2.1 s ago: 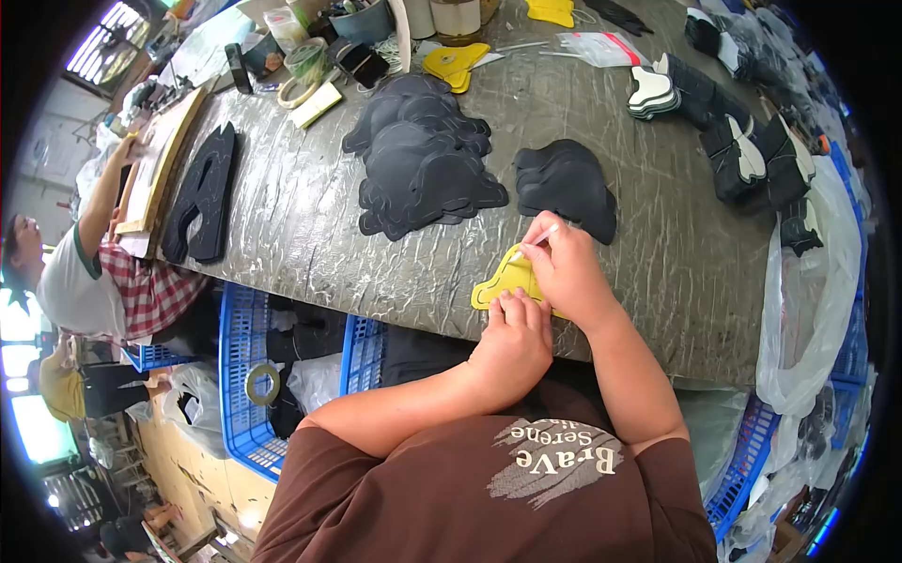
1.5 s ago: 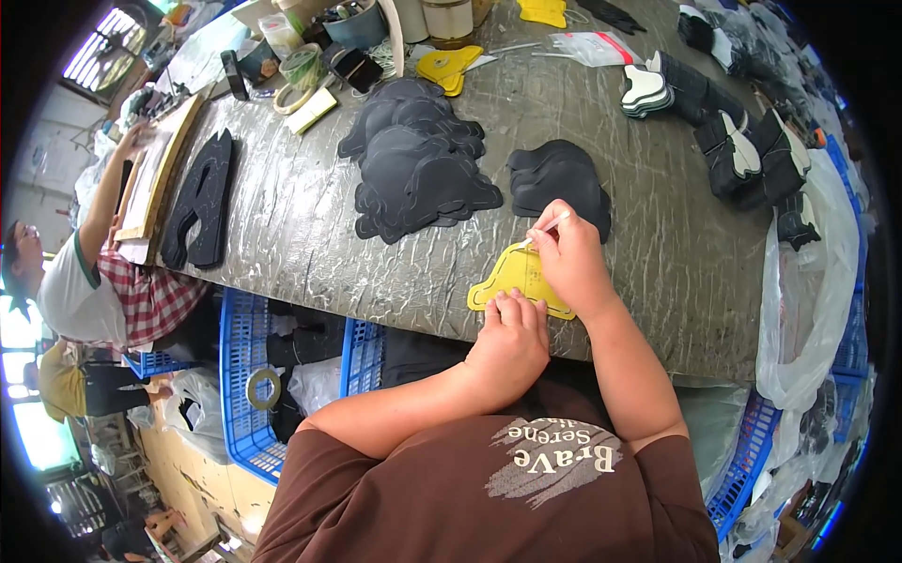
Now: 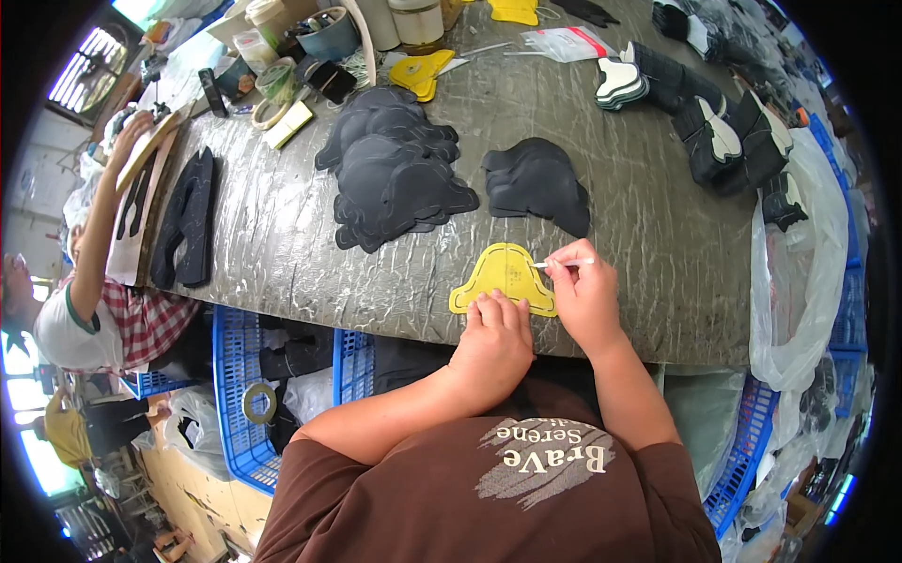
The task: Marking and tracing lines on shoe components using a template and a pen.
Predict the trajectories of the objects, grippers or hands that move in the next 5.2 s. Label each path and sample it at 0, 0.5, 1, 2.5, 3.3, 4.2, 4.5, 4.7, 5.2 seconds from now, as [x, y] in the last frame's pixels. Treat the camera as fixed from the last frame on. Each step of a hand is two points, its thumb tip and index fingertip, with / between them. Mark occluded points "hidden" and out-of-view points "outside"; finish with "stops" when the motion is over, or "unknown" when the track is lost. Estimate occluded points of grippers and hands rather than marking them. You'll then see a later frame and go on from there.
yellow tracing template: [503, 277] [503, 277] [503, 277] [503, 277] [503, 277] [503, 277] [503, 277] [511, 281] [382, 171]
white marking pen: [564, 263] [582, 301] [575, 320] [531, 291] [554, 294] [539, 296] [538, 297] [573, 250] [576, 225]
left hand: [522, 354]/[514, 302] [522, 357]/[514, 303] [524, 354]/[513, 300] [492, 287]/[489, 274] [494, 290]/[485, 276] [494, 290]/[486, 276] [495, 293]/[493, 270] [492, 280]/[490, 237] [356, 177]/[349, 176]
right hand: [550, 262]/[559, 262] [570, 298]/[575, 300] [562, 316]/[571, 318] [516, 294]/[523, 294] [536, 296]/[545, 298] [520, 300]/[533, 301] [522, 298]/[533, 297] [561, 261]/[566, 255] [566, 250]/[580, 229]

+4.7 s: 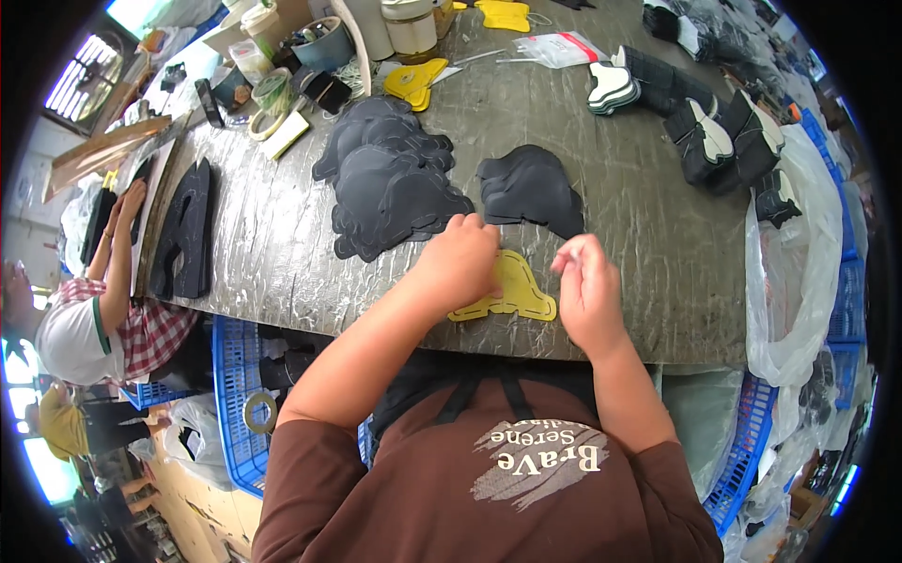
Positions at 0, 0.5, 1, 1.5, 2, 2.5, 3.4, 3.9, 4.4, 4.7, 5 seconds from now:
yellow tracing template: [507, 287] [377, 181] [514, 289] stops
white marking pen: [568, 255] [571, 230] [542, 301] [541, 308] [542, 308] [544, 307] [510, 275] [496, 284] [515, 248] [523, 244] [533, 244]
left hand: [489, 287]/[486, 244] [352, 187]/[346, 186] [495, 288]/[486, 252] [474, 322]/[475, 300] [477, 321]/[478, 302] [489, 343]/[498, 310] [522, 365]/[516, 317] stops
right hand: [556, 266]/[561, 261] [561, 255]/[574, 234] [531, 329]/[542, 301] [532, 330]/[540, 303] [533, 328]/[541, 302] [534, 326]/[543, 304] [496, 275]/[498, 280] [483, 286]/[491, 282] [501, 250]/[511, 250] [515, 242]/[525, 242] [524, 240]/[531, 244]

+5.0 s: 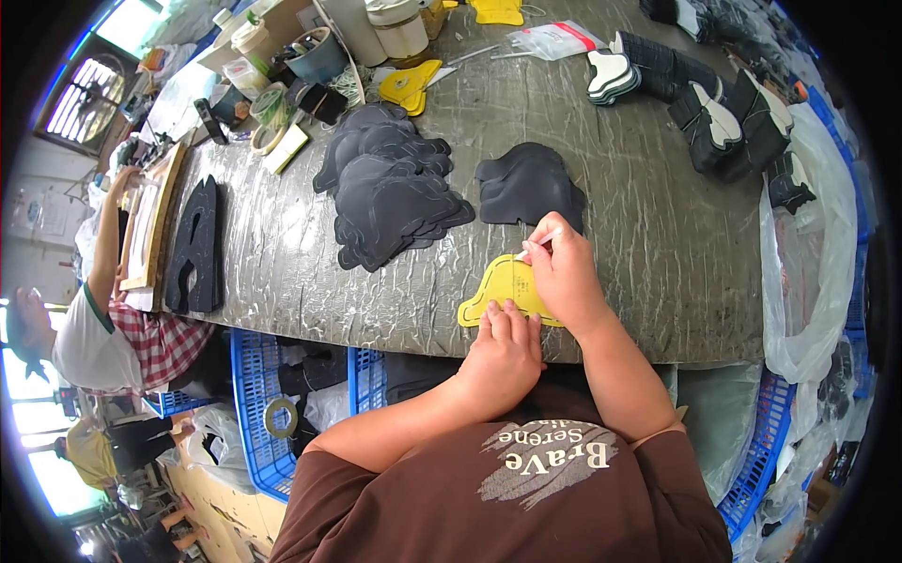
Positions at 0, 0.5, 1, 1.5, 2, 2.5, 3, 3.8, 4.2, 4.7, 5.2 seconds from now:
yellow tracing template: [507, 287] [507, 287] [507, 287] [507, 287] [507, 287] [507, 287] [507, 287] [507, 287] [507, 287] [507, 287] [525, 297]
white marking pen: [537, 243] [550, 250] [576, 294] [594, 319] [585, 331] [494, 313] [514, 309] [550, 300] [548, 302] [568, 310] [619, 288]
left hand: [534, 366]/[529, 316] [533, 366]/[528, 316] [533, 367]/[528, 318] [531, 368]/[527, 317] [504, 294]/[502, 280] [502, 294]/[500, 277] [500, 296]/[499, 280] [499, 296]/[496, 281] [500, 298]/[496, 283] [500, 297]/[495, 282] [498, 293]/[492, 257]
right hand: [528, 240]/[535, 244] [540, 249]/[552, 249] [564, 291]/[570, 292] [582, 317]/[590, 319] [571, 327]/[580, 330] [485, 319]/[491, 316] [500, 314]/[510, 311] [533, 303]/[544, 302] [532, 305]/[544, 303] [555, 309]/[566, 308] [606, 280]/[611, 276]

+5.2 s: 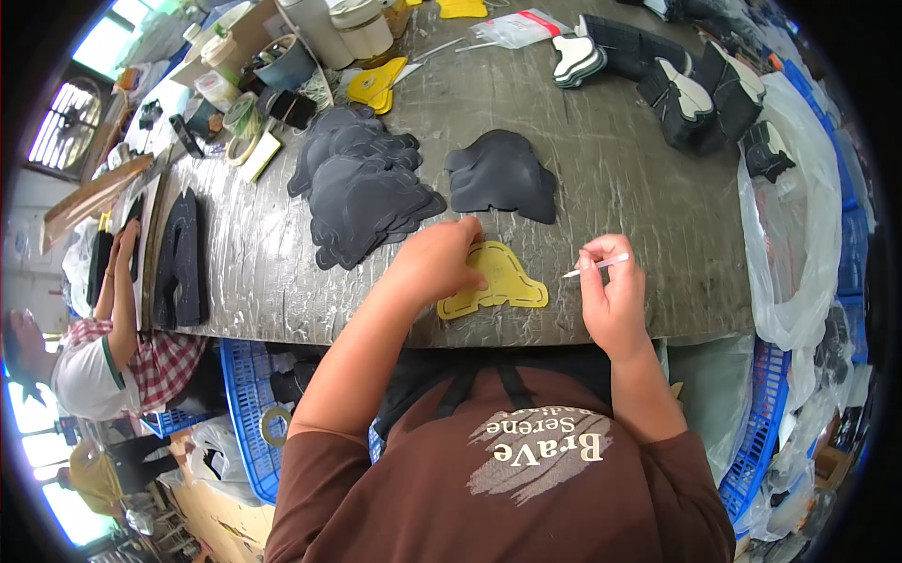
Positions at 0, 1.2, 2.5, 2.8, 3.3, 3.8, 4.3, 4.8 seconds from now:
yellow tracing template: [493, 279] [285, 236] [504, 258] [505, 257] [506, 257] [506, 256] [504, 258] [495, 260]
white marking pen: [596, 266] [565, 202] [545, 275] [545, 280] [545, 280] [546, 280] [561, 282] [559, 277]
black shoe piece: [502, 176] [513, 193] hidden hidden hidden hidden hidden hidden
left hand: [476, 282]/[468, 246] [259, 244]/[267, 233] [475, 296]/[472, 279] [473, 296]/[472, 279] [474, 295]/[473, 278] [474, 295]/[473, 278] [507, 317]/[513, 277] [543, 341]/[518, 282]
right hand: [583, 259]/[587, 255] [550, 221]/[556, 216] [538, 296]/[546, 269] [540, 297]/[548, 270] [540, 298]/[547, 271] [540, 296]/[547, 270] [545, 295]/[551, 270] [549, 292]/[555, 268]

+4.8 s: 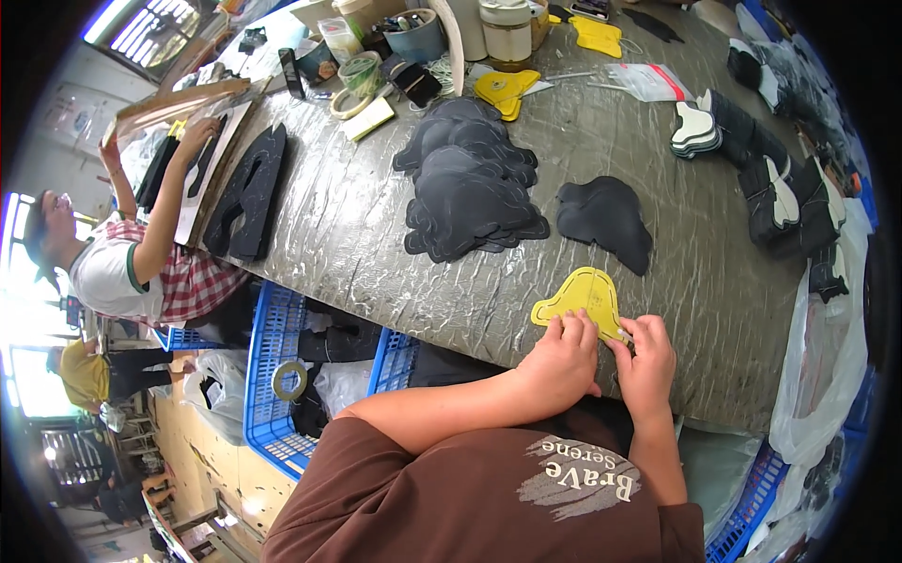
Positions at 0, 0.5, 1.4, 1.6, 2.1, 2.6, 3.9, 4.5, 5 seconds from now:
white marking pen: [624, 334] [669, 314] [572, 300] [577, 295] [596, 280] [602, 273] [641, 275] [643, 304] [644, 333]
left hand: [590, 388]/[586, 325] [584, 396]/[582, 331] [585, 402]/[582, 349] [585, 401]/[583, 349] [589, 397]/[585, 339] [589, 397]/[585, 334] [587, 398]/[587, 331] unknown
right hand: [610, 344]/[624, 324] [654, 305]/[650, 308] [562, 307]/[562, 308] [564, 301]/[563, 302] [581, 284]/[587, 286] [589, 274]/[595, 277] [625, 273]/[630, 278] [629, 299]/[631, 304] [632, 327]/[635, 330]

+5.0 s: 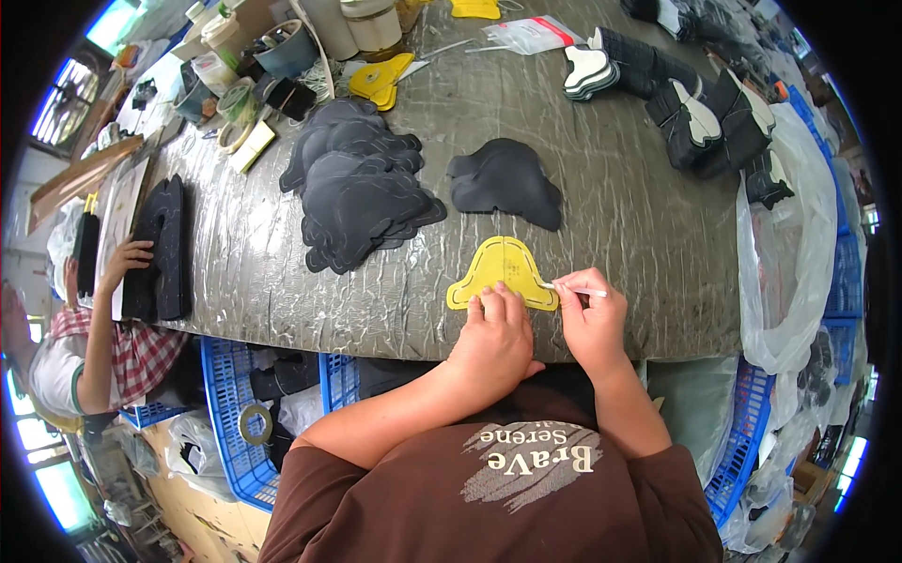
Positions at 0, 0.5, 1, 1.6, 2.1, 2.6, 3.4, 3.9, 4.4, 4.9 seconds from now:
yellow tracing template: [503, 270] [503, 270] [503, 270] [503, 270] [503, 270] [503, 270] [503, 270] [503, 270] [501, 271] [317, 179]
white marking pen: [575, 289] [580, 317] [572, 300] [484, 297] [513, 291] [530, 285] [552, 286] [578, 298] [594, 224] [553, 203]
left hand: [531, 368]/[510, 300] [530, 361]/[507, 302] [499, 278]/[497, 263] [498, 276]/[499, 262] [499, 278]/[498, 265] [499, 278]/[495, 268] [501, 279]/[497, 266] [503, 280]/[496, 265] [488, 259]/[478, 225] [284, 172]/[298, 176]
right hand: [560, 285]/[564, 288] [565, 311]/[574, 316] [548, 299]/[561, 303] [472, 298]/[477, 297] [497, 293]/[504, 295] [511, 285]/[519, 287] [530, 287]/[541, 289] [561, 296]/[569, 300] [590, 229]/[587, 216] [550, 225]/[561, 204]

